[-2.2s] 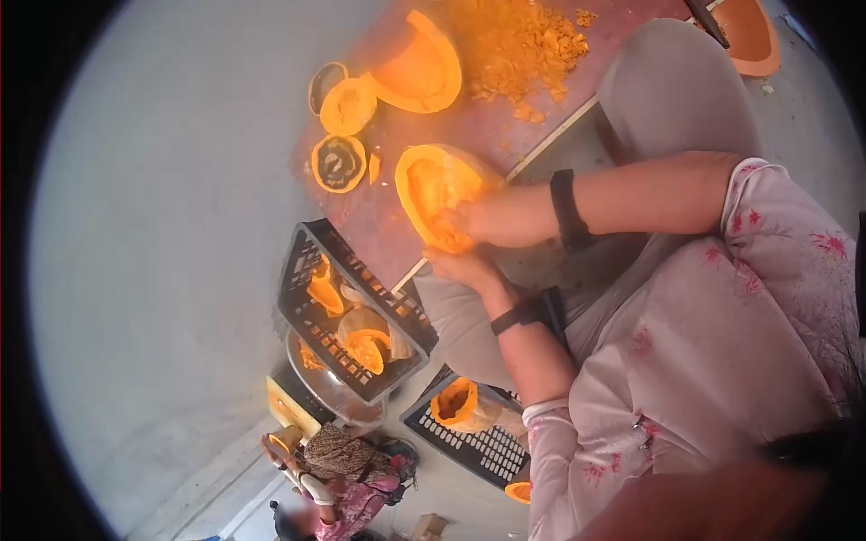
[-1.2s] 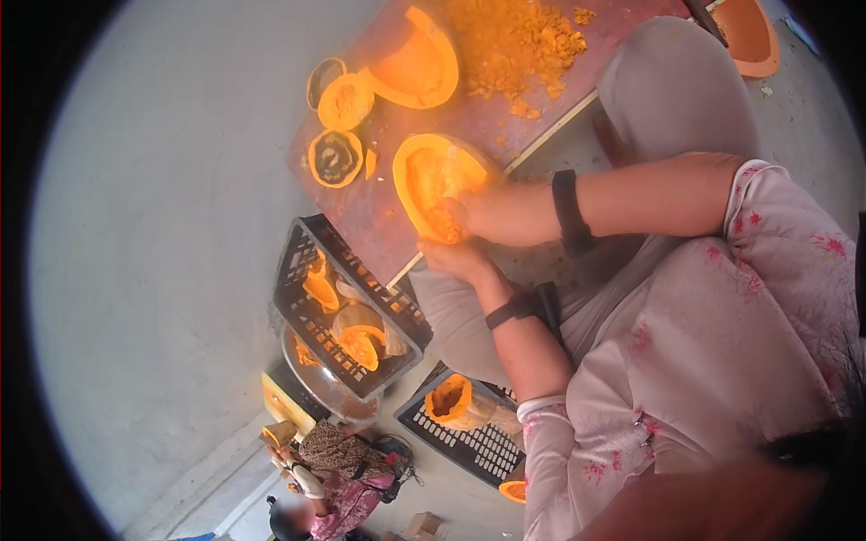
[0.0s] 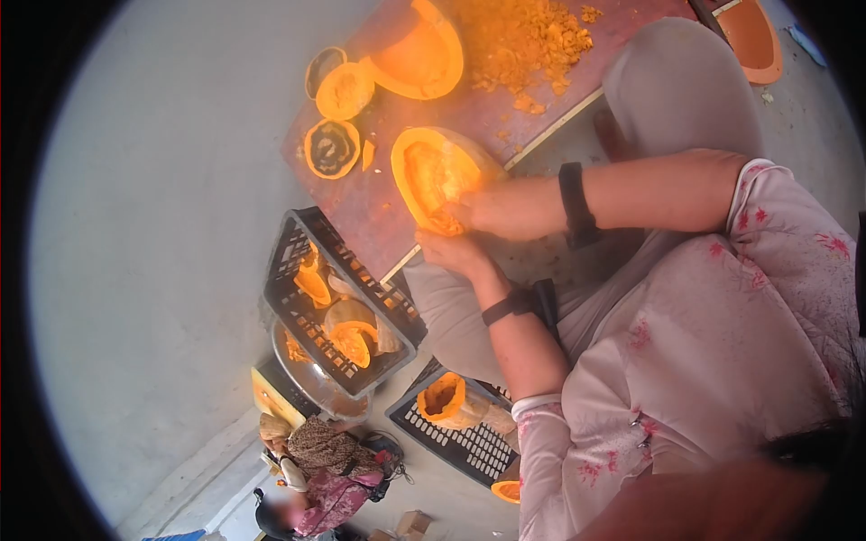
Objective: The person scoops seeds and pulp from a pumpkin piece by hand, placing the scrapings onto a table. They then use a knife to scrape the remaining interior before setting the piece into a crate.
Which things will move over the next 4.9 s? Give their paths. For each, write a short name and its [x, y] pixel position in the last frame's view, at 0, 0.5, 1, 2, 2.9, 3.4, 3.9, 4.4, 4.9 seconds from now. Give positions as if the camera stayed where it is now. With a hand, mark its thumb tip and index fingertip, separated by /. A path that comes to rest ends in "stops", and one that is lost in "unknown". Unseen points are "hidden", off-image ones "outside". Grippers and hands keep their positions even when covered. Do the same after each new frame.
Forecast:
left hand: [417, 232]/[433, 212] [419, 229]/[439, 221] [417, 230]/[432, 210] [444, 213]/[424, 197] [441, 212]/[420, 198] [444, 212]/[418, 202] [443, 215]/[423, 202] [441, 216]/[423, 201] [436, 217]/[422, 200]
right hand: [464, 221]/[463, 220] [492, 232]/[481, 224] [460, 206]/[461, 202] [485, 211]/[476, 202] [493, 205]/[477, 195] [482, 200]/[467, 184] [504, 219]/[491, 208] [487, 209]/[465, 196] [493, 206]/[476, 193]

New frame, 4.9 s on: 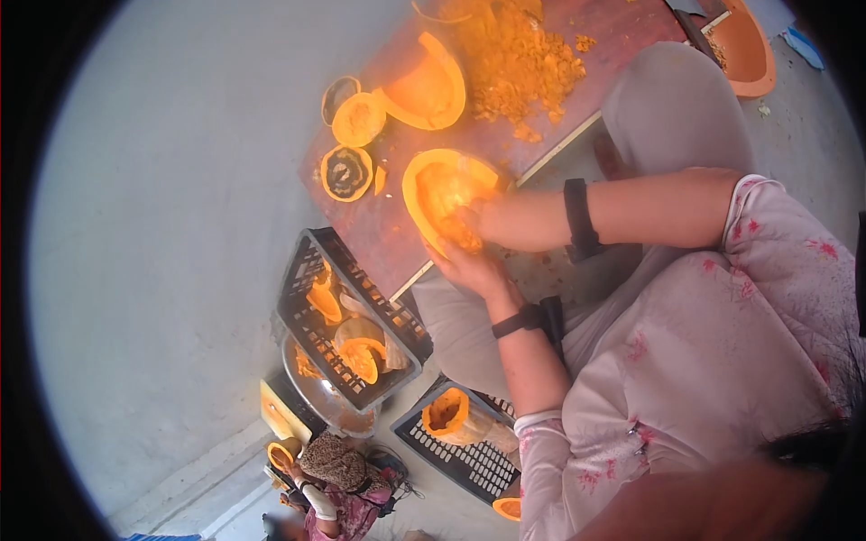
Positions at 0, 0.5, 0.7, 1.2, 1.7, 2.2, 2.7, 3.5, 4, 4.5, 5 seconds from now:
hollowed pumpkin half: [449, 197] [450, 199] [449, 195] [430, 197] [432, 202] [432, 209] [415, 216] [418, 214] [398, 226] [412, 238] [406, 245]
metal spoon: hidden hidden hidden hidden hidden hidden hidden [444, 229] [447, 237] [450, 244] [426, 228]
left hand: [441, 239]/[429, 224] [441, 237]/[428, 225] [437, 234]/[421, 223] [429, 234]/[405, 228] [442, 239]/[412, 235] [438, 237]/[413, 222] [426, 246]/[391, 239] [430, 247]/[391, 244] [413, 256]/[378, 259] [417, 265]/[385, 265] [412, 268]/[383, 269]
right hand: [492, 230]/[477, 218] [481, 236]/[484, 235] [482, 224]/[480, 224] [483, 235]/[474, 224] [486, 215]/[469, 198] [478, 217]/[467, 212] [482, 237]/[467, 226] [482, 243]/[458, 229] [475, 223]/[455, 216] [485, 251]/[472, 247] [456, 227]/[440, 220]

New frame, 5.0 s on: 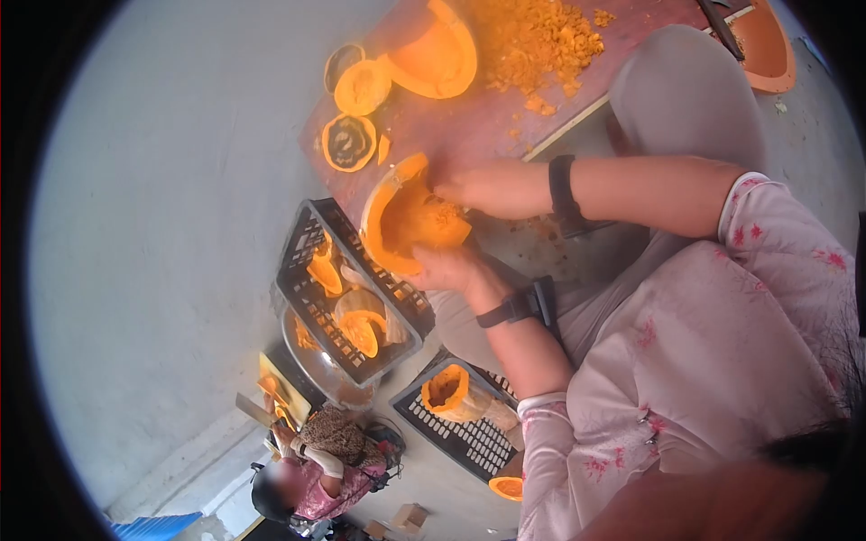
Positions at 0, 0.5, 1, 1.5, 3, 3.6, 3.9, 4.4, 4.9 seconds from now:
hollowed pumpkin half: [409, 216] [413, 198] [401, 213] [401, 217] [399, 219] [402, 217] stops
metal spoon: [430, 199] [441, 203] [442, 216] hidden [451, 199] [445, 198] [439, 204] [435, 210] [448, 198]
left hand: [415, 240]/[385, 241] [417, 222]/[387, 221] [406, 232]/[379, 239] [406, 234]/[381, 241] [409, 237]/[380, 243] [410, 240]/[373, 246] [411, 233]/[376, 240] stops
right hand: [463, 199]/[446, 191] [476, 200]/[470, 197] [469, 212]/[451, 215] [471, 198]/[457, 194] [485, 184]/[465, 183] [479, 194]/[453, 194] [469, 208]/[452, 205] [470, 212]/[452, 212] [486, 205]/[472, 200]

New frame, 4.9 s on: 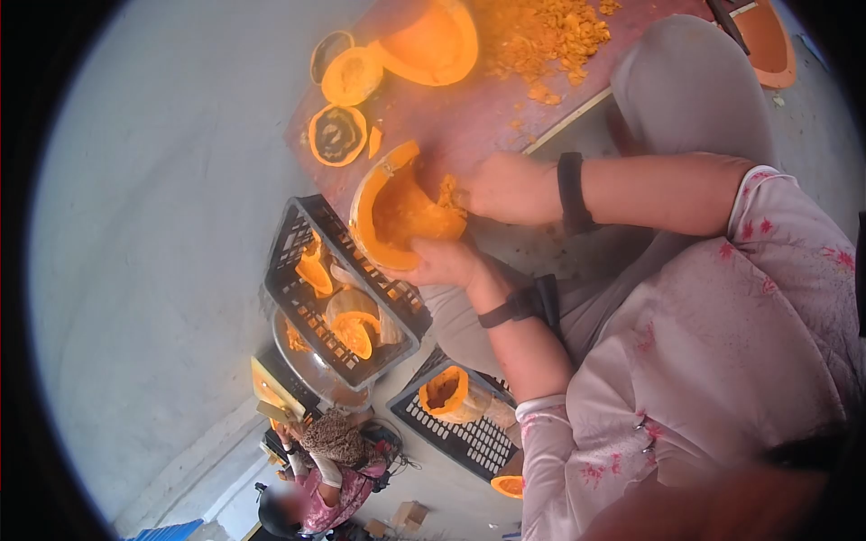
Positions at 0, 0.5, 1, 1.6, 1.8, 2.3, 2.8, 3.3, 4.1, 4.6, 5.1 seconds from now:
hollowed pumpkin half: [401, 210] [400, 207] [398, 210] [394, 232] [395, 226] [406, 188] [418, 180] [420, 184] [386, 247] [400, 237] [397, 240]
metal spoon: [448, 193] [448, 190] [434, 201] [445, 201] [432, 209] [444, 188] [446, 179] [447, 186] hidden hidden [452, 167]
left hand: [410, 233]/[371, 243] [409, 232]/[370, 243] [406, 231]/[371, 241] [408, 244]/[376, 252] [408, 241]/[371, 249] [406, 220]/[363, 235] [419, 211]/[378, 214] [422, 213]/[381, 216] [396, 262]/[369, 264] [410, 254]/[394, 249] [409, 259]/[393, 254]
right hand: [489, 201]/[474, 195] [479, 204]/[462, 195] [475, 208]/[454, 201] [472, 202]/[444, 190] [466, 213]/[442, 186] [459, 216]/[444, 203] [469, 203]/[460, 186] [460, 198]/[460, 188] [470, 135]/[451, 119] [503, 106]/[508, 99] [487, 167]/[482, 163]

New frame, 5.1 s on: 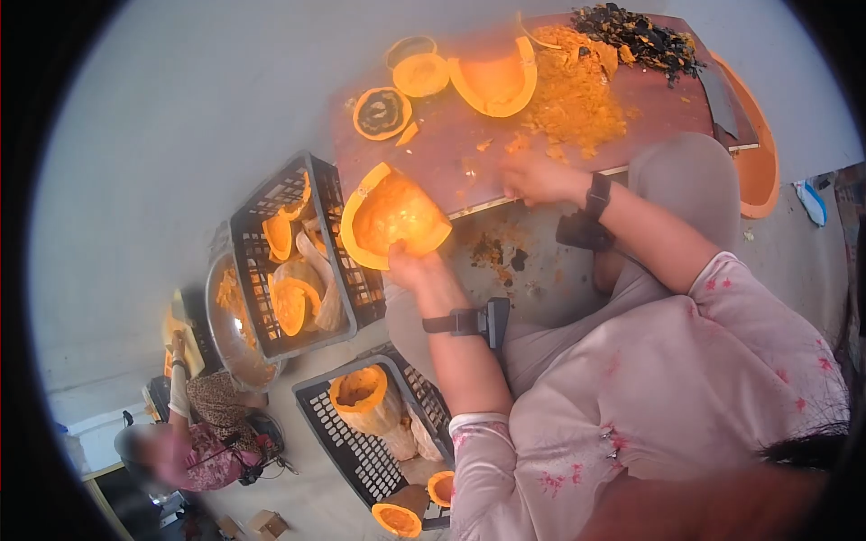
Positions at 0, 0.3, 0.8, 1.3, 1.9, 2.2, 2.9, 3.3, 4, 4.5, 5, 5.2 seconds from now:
hollowed pumpkin half: [392, 218] [391, 227] [402, 229] [408, 285] [421, 343] [420, 330] [432, 309] [448, 277] [466, 282] [466, 292] stops
metal spoon: [476, 170] [478, 185] [484, 192] [485, 175] [509, 167] [510, 175] [511, 192] [536, 188] [539, 190] [627, 109] [722, 99] [744, 99]
left hand: [397, 236]/[381, 230] [401, 246]/[383, 234] [410, 255]/[390, 239] [424, 317]/[401, 292] [466, 378]/[432, 344] [437, 368]/[422, 329] [445, 348]/[427, 309] [458, 312]/[441, 280] [471, 313]/[456, 283] [472, 321]/[461, 292] stops
right hand: [505, 180]/[499, 180] [508, 200]/[503, 196] [525, 205]/[485, 183] [514, 188]/[504, 185] [531, 178]/[525, 174] [549, 173]/[548, 170] [517, 218]/[511, 222] [551, 196]/[535, 192] [559, 220]/[545, 222] [656, 150]/[629, 147] [743, 146]/[747, 152] [720, 145]/[734, 141]

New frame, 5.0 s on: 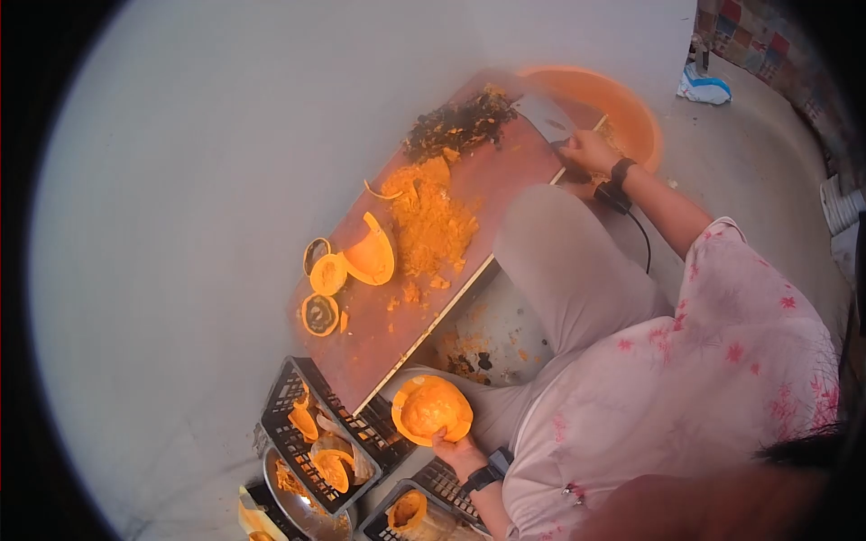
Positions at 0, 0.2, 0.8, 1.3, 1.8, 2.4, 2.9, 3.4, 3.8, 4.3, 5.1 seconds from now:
hollowed pumpkin half: [432, 410] [432, 409] [429, 410] [433, 415] [428, 430] [432, 418] [433, 419] [430, 423] [433, 414] stops
metal spoon: [459, 182] [487, 150] [552, 82] hidden hidden hidden hidden [416, 343] [447, 260] [453, 272] hidden
cleaver knife: [544, 119] [541, 122] [528, 87] [352, 375] [375, 343] [433, 256] [429, 312] [383, 340] [416, 270] [416, 288] [386, 178]
right hand: [567, 148]/[577, 146] [555, 163]/[566, 145] [557, 103]/[549, 99] [418, 390]/[396, 378] [419, 359]/[410, 347] [477, 284]/[470, 271] [485, 336]/[467, 317] [457, 348]/[430, 332] [478, 251]/[451, 245] [482, 265]/[453, 260] [493, 196]/[466, 170]

